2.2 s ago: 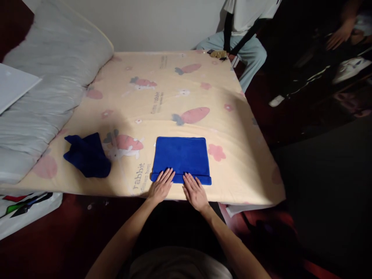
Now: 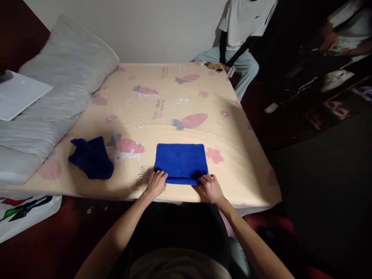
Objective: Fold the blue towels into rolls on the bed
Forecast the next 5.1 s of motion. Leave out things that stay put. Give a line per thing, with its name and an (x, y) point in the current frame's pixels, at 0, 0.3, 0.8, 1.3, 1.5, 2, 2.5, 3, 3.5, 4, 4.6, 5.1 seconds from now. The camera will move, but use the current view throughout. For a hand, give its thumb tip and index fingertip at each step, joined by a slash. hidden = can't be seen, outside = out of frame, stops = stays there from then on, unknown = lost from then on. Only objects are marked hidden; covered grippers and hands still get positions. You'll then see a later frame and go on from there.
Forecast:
blue towel: (181, 164) (180, 172) (180, 168) (180, 169) (181, 168) (180, 166) (180, 168) (180, 169) (180, 169) (179, 174) (180, 169) (179, 173)
left hand: (163, 182)/(167, 180) (159, 193)/(164, 190) (179, 186)/(183, 178) (171, 185)/(175, 175) (171, 183)/(175, 173) (179, 179)/(182, 168) (174, 169)/(176, 159) (149, 172)/(151, 162) (160, 189)/(171, 182) (161, 183)/(167, 180) (178, 186)/(180, 174) (162, 187)/(169, 177)
right hand: (200, 184)/(198, 184) (203, 193)/(199, 191) (184, 187)/(180, 180) (188, 186)/(185, 178) (189, 182)/(186, 174) (184, 178)/(181, 170) (188, 171)/(187, 162) (216, 173)/(214, 162) (201, 190)/(195, 181) (202, 184)/(198, 182) (183, 187)/(180, 176) (205, 192)/(201, 179)

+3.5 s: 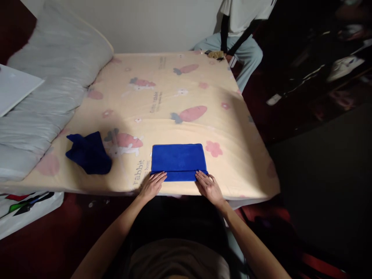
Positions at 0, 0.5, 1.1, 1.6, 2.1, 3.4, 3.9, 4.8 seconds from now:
left hand: (159, 182)/(169, 176) (160, 177)/(165, 174) (176, 179)/(178, 167) (160, 181)/(167, 171) (166, 176)/(169, 172) (167, 183)/(172, 173) (159, 169)/(163, 164) (166, 167)/(167, 154)
right hand: (200, 183)/(193, 175) (200, 177)/(197, 175) (181, 180)/(178, 169) (203, 184)/(199, 172) (194, 177)/(191, 175) (191, 185)/(185, 173) (198, 169)/(194, 164) (191, 166)/(190, 153)

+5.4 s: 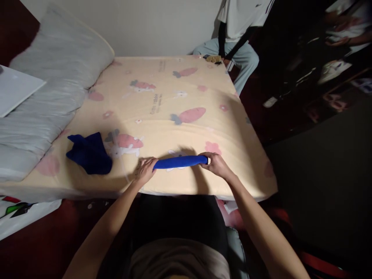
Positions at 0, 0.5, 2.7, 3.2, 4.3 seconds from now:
blue towel: (180, 162) (189, 176) (251, 156) stops
blue towel: (90, 154) (90, 154) (99, 148) (176, 178) (185, 171)
right hand: (201, 163)/(198, 157) (189, 179)/(188, 167) (271, 178)/(270, 168) (185, 184)/(191, 193) (273, 166)/(269, 165)

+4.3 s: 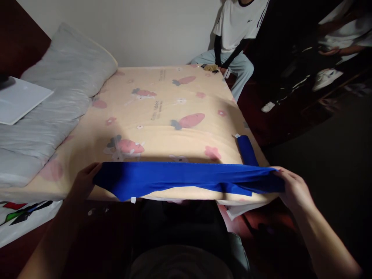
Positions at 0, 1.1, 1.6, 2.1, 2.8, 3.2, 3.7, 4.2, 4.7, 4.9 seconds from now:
blue towel: (185, 175) (177, 131) (174, 162) (173, 169) stops
left hand: (104, 164)/(103, 167) (86, 130)/(85, 134) (114, 180)/(112, 182) (114, 184)/(111, 187) (136, 175)/(134, 166) (173, 165)/(174, 155) (143, 155)/(141, 148) (143, 150)/(140, 144) (172, 152)/(172, 144) (144, 147)/(138, 142)
right hand: (270, 169)/(267, 169) (260, 128)/(263, 126) (236, 181)/(235, 181) (233, 189)/(236, 190) (214, 176)/(216, 167) (177, 166)/(176, 157) (208, 157)/(212, 148) (207, 152)/(209, 144) (178, 153)/(179, 146) (203, 150)/(206, 143)

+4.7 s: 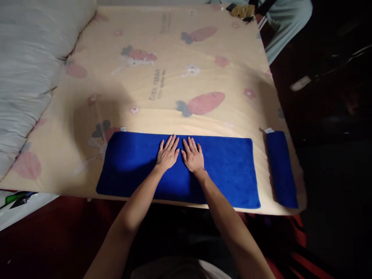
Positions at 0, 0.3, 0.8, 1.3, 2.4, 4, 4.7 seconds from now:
blue towel: (179, 168) (179, 168) (179, 168) (179, 168) (179, 168) (185, 173) (169, 177)
left hand: (176, 149)/(177, 137) (139, 139)/(132, 131) (136, 142)/(128, 133) (127, 177)/(124, 164) (115, 179)/(109, 166) (172, 125)/(172, 127) unknown
right hand: (184, 150)/(186, 139) (218, 146)/(223, 137) (210, 158)/(216, 146) (221, 180)/(224, 167) (231, 209)/(230, 194) (196, 218)/(197, 223) (371, 214)/outside

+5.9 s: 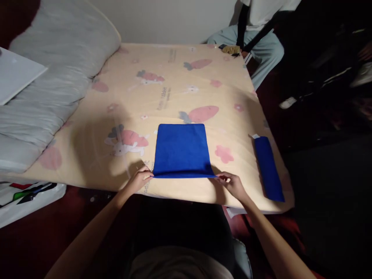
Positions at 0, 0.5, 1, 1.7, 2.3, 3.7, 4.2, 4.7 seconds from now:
blue towel: (183, 151) (182, 164) stops
left hand: (152, 175)/(153, 177) (153, 192)/(152, 194) (173, 182)/(175, 169) (163, 163)/(165, 152) (168, 147)/(169, 139) (154, 187)/(158, 176) (151, 192)/(158, 186) (151, 181)/(152, 182)
right hand: (215, 176)/(216, 177) (211, 195)/(210, 197) (187, 184)/(187, 171) (203, 167)/(206, 156) (197, 150)/(199, 141) (205, 191)/(203, 180) (210, 198)/(203, 190) (212, 187)/(210, 185)

